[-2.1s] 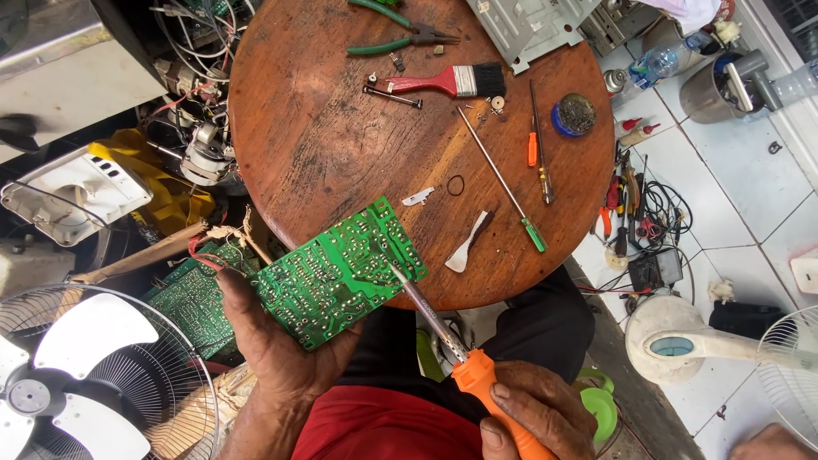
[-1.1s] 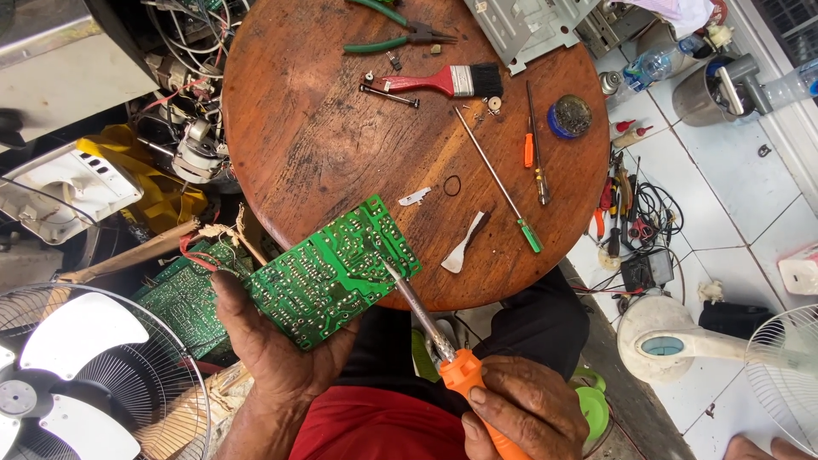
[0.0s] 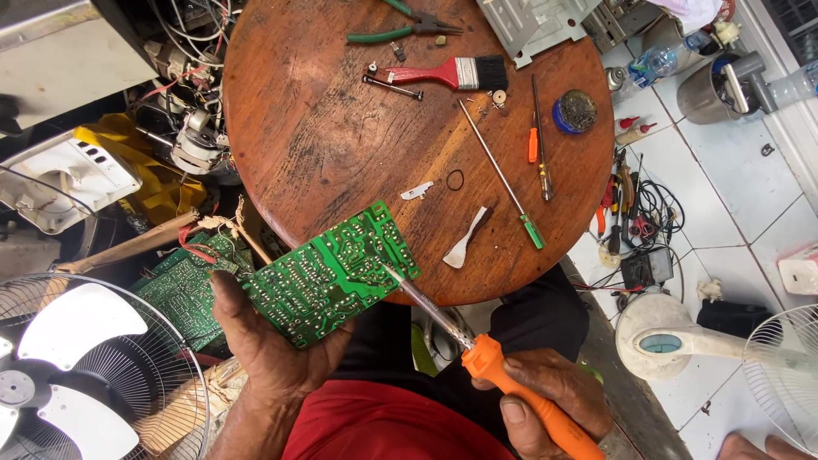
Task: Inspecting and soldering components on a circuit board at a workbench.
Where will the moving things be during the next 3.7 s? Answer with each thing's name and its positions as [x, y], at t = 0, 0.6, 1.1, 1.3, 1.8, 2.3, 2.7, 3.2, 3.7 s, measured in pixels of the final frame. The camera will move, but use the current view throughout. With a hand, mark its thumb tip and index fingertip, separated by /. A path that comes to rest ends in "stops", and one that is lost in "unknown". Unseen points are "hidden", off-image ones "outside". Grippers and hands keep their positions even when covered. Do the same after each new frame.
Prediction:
green circuit board with tan component side: [330, 273] [334, 271] [339, 268] [340, 270] [347, 272] stops
orange-handled soldering iron: [486, 360] [489, 353] [492, 352] [494, 353] [499, 354] [508, 361] [502, 370] [500, 368] [503, 361]
left hand: [216, 279]/[297, 224] [223, 269]/[295, 214] [228, 266]/[299, 209] [229, 273]/[300, 217] [334, 290]/[343, 271] [330, 297]/[336, 267] stops
right hand: [507, 400]/[511, 361] [520, 389]/[518, 350] [523, 390]/[522, 350] [524, 387]/[522, 350] [530, 388]/[528, 348] [542, 399]/[539, 358] [535, 410]/[533, 369] [526, 408]/[527, 368] [537, 400]/[535, 360]

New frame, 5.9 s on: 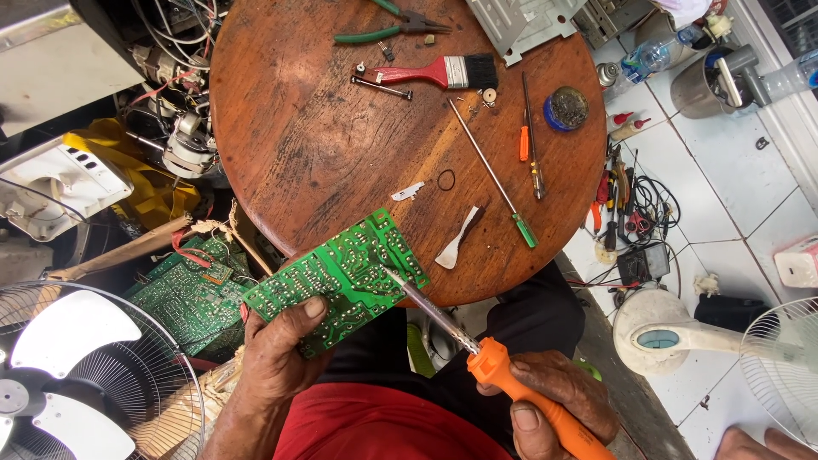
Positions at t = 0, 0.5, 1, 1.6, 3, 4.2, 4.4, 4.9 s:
orange-handled soldering iron: hidden [493, 360] [490, 360] [494, 353] [493, 369] [491, 370] [483, 371] [474, 377]
left hand: [317, 306]/[324, 265] [319, 305]/[326, 263] [314, 300]/[329, 277] [316, 301]/[352, 264] [316, 295]/[322, 303] [325, 297]/[330, 264] stops

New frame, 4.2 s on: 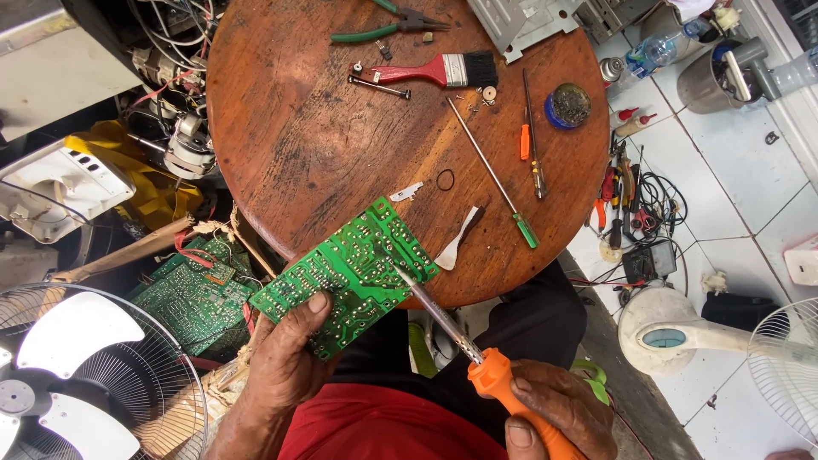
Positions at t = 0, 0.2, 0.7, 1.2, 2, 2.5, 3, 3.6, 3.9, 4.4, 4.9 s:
orange-handled soldering iron: [491, 373] [483, 375] [474, 380] [467, 377] [461, 373] [464, 373] [464, 370] [472, 374] [476, 373] [481, 372] [490, 379]
right hand: [515, 414]/[519, 381] [503, 415]/[508, 383] [489, 426]/[501, 393] [482, 420]/[492, 391] [471, 419]/[482, 389] [475, 418]/[488, 387] [481, 412]/[488, 384] [489, 418]/[499, 387] [493, 416]/[502, 384] [502, 411]/[508, 378] [513, 417]/[523, 388]

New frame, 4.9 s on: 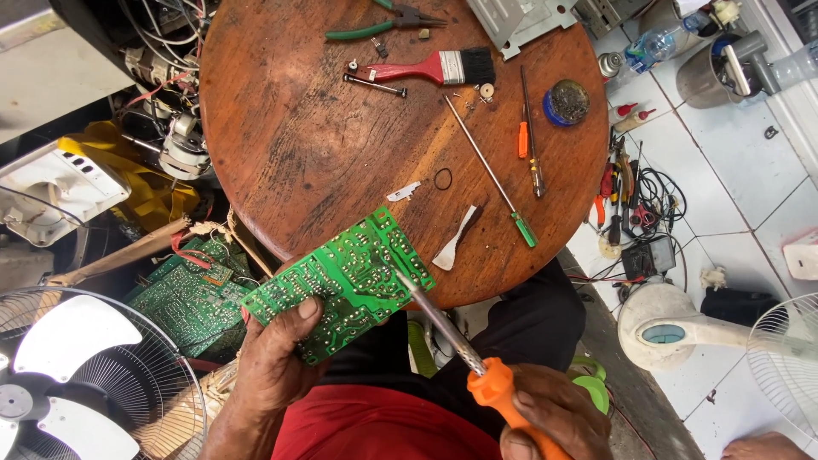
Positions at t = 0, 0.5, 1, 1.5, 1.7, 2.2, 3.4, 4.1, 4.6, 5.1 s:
green circuit board with tan component side: [339, 284] [341, 281] [334, 280] [334, 280] [334, 281] [338, 281] [340, 281] [342, 279] [342, 269] [362, 235]
orange-handled soldering iron: [492, 381] [488, 379] [485, 372] [489, 375] [489, 378] [490, 380] [480, 378] [486, 375] [491, 375] [515, 361]
left hand: [314, 306]/[321, 268] [316, 303]/[322, 267] [312, 304]/[315, 264] [314, 308]/[315, 271] [311, 302]/[315, 265] [312, 305]/[319, 267] [315, 301]/[333, 266] [316, 299]/[330, 268] [322, 290]/[327, 258] [338, 272]/[382, 221]
right hand: [515, 419]/[526, 391] [513, 421]/[518, 386] [513, 412]/[515, 378] [513, 416]/[519, 381] [513, 417]/[518, 382] [516, 416]/[520, 388] [504, 418]/[509, 385] [509, 416]/[516, 382] [515, 413]/[524, 382] [536, 402]/[542, 372]

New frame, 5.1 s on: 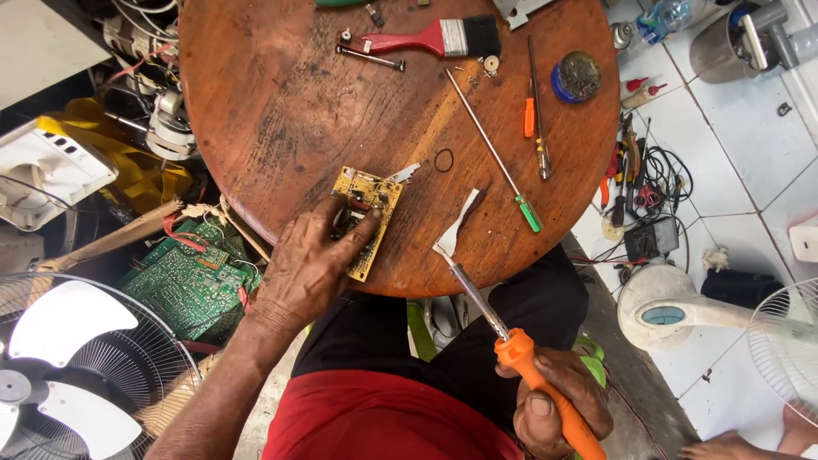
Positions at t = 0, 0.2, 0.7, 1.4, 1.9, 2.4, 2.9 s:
green circuit board with tan component side: [358, 224] [361, 226] [364, 225] [344, 192] [343, 183] [340, 184] [338, 226]
orange-handled soldering iron: [516, 353] [508, 346] [509, 324] [498, 278] [501, 267] [479, 236] [390, 179]
left hand: [334, 262]/[379, 210] [376, 293]/[371, 213] [369, 206]/[352, 183] [349, 179]/[345, 169] [341, 184]/[342, 174] [311, 179]/[319, 170] [304, 220]/[317, 206]
right hand: [538, 394]/[544, 363] [529, 383]/[533, 354] [549, 365]/[531, 332] [518, 307]/[517, 291] [521, 294]/[518, 278] [454, 301]/[487, 261] [332, 286]/[377, 201]

